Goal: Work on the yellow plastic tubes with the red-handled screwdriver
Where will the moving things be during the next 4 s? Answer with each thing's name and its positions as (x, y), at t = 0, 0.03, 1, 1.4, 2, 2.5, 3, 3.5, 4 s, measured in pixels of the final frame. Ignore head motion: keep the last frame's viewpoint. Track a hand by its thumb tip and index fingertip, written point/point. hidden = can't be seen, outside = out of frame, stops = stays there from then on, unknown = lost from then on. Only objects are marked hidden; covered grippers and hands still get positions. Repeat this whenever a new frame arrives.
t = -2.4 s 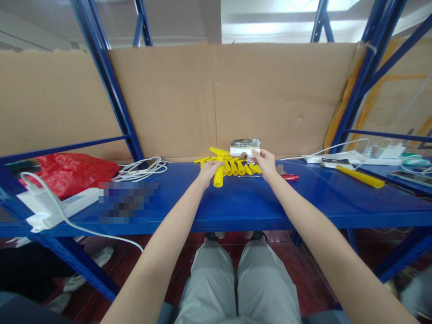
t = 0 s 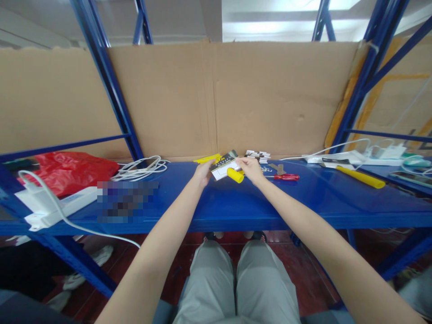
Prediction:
yellow plastic scraper with blade: (229, 171) (230, 171) (239, 177) (241, 179) (243, 182) (245, 182) (246, 183) (244, 180) (244, 179)
left hand: (216, 160)/(216, 158) (216, 160)/(215, 157) (214, 154)/(225, 157) (221, 161)/(222, 154) (222, 167)/(222, 164) (222, 167)/(222, 163) (219, 164)/(216, 157) (217, 167)/(215, 155) (216, 161)/(213, 155)
right hand: (234, 158)/(233, 165) (234, 158)/(233, 165) (238, 153)/(238, 161) (239, 153)/(239, 160) (236, 161)/(239, 162) (231, 169)/(240, 164) (233, 177)/(232, 170) (233, 176)/(226, 174) (234, 175)/(227, 174)

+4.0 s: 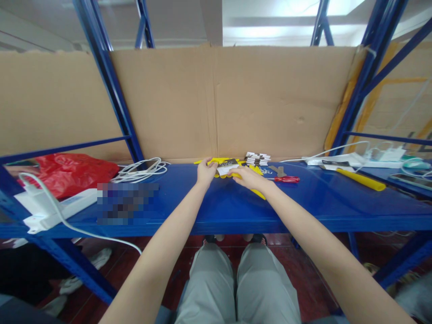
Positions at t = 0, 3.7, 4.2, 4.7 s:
yellow plastic scraper with blade: (244, 181) (360, 176) stops
black and white packaging card: (227, 167) (341, 165) stops
left hand: (216, 163)/(214, 157) (207, 175)/(209, 170) (206, 179)/(206, 171) (199, 170)/(199, 168)

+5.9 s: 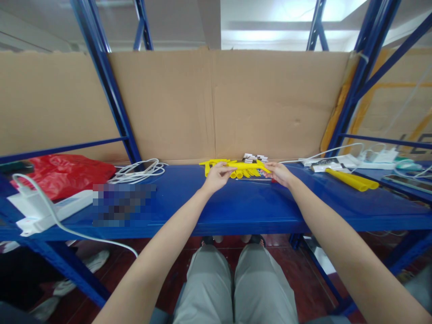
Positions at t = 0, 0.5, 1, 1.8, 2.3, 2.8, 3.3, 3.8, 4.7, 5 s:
yellow plastic scraper handle: (244, 167) (242, 173) (229, 178) (217, 180) (218, 180) (218, 181) stops
metal scraper blade: hidden hidden hidden (272, 170) (273, 171) (273, 170) (262, 166) (243, 173) (242, 169) (240, 171)
left hand: (231, 170)/(236, 169) (231, 176)/(236, 172) (234, 180)/(239, 175) (224, 178)/(232, 173) (225, 178)/(234, 174) (226, 179)/(235, 174) (227, 180)/(235, 175) (230, 180)/(238, 175) stops
right hand: (263, 165)/(263, 165) (254, 168)/(257, 166) (244, 175)/(242, 170) (273, 176)/(278, 173) (272, 177)/(279, 175) (274, 172)/(280, 173) (262, 167)/(267, 171) (247, 177)/(251, 179) (245, 174)/(251, 176) (241, 179)/(249, 180)

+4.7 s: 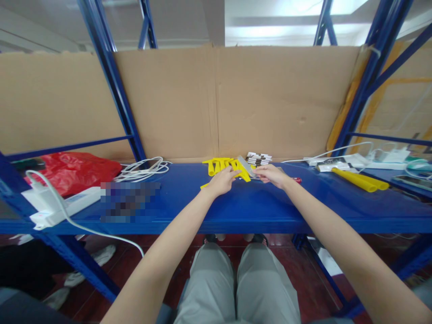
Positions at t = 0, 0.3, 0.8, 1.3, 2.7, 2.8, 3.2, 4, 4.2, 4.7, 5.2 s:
metal scraper blade: (246, 167) (243, 170) (244, 172) (247, 173) (255, 182) (255, 181) (249, 178) stops
left hand: (233, 178)/(241, 173) (235, 178)/(242, 170) (235, 179)/(245, 173) (234, 180)/(248, 174) (244, 183)/(251, 177) (244, 183)/(251, 177) (238, 179)/(245, 176) stops
right hand: (249, 172)/(255, 174) (245, 177)/(252, 179) (246, 178)/(255, 180) (246, 180)/(248, 179) (245, 170)/(252, 173) (245, 170)/(252, 174) (256, 167)/(258, 174) (263, 172)/(263, 172) stops

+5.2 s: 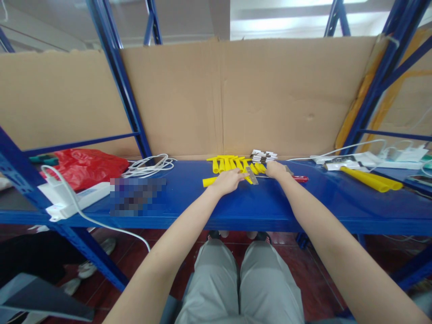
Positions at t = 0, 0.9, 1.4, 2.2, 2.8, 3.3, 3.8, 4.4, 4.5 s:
small yellow clamp plate: (263, 168) (269, 157) (270, 163) (259, 169) (256, 170) (256, 170) (250, 174) stops
right hand: (267, 171)/(266, 168) (274, 159)/(274, 160) (269, 154)/(264, 155) (257, 164)/(256, 164) (255, 165)/(255, 166) (255, 165)/(256, 166) (248, 168)/(258, 167) (251, 165)/(257, 165) (252, 162)/(257, 162)

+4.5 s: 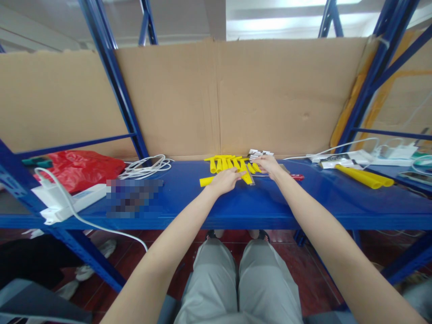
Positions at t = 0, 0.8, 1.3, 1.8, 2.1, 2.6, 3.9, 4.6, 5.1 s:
left hand: (238, 177)/(245, 173) (243, 180)/(249, 173) (240, 177)/(248, 167) (240, 177)/(249, 166) (240, 177)/(247, 169) (242, 178)/(248, 170) (246, 183)/(253, 177) stops
right hand: (249, 162)/(254, 162) (246, 169)/(247, 167) (244, 169)/(243, 164) (244, 168)/(242, 164) (255, 164)/(253, 164) (271, 171)/(265, 170) (261, 168)/(260, 169) (252, 173)/(251, 174) (252, 173)/(250, 174)

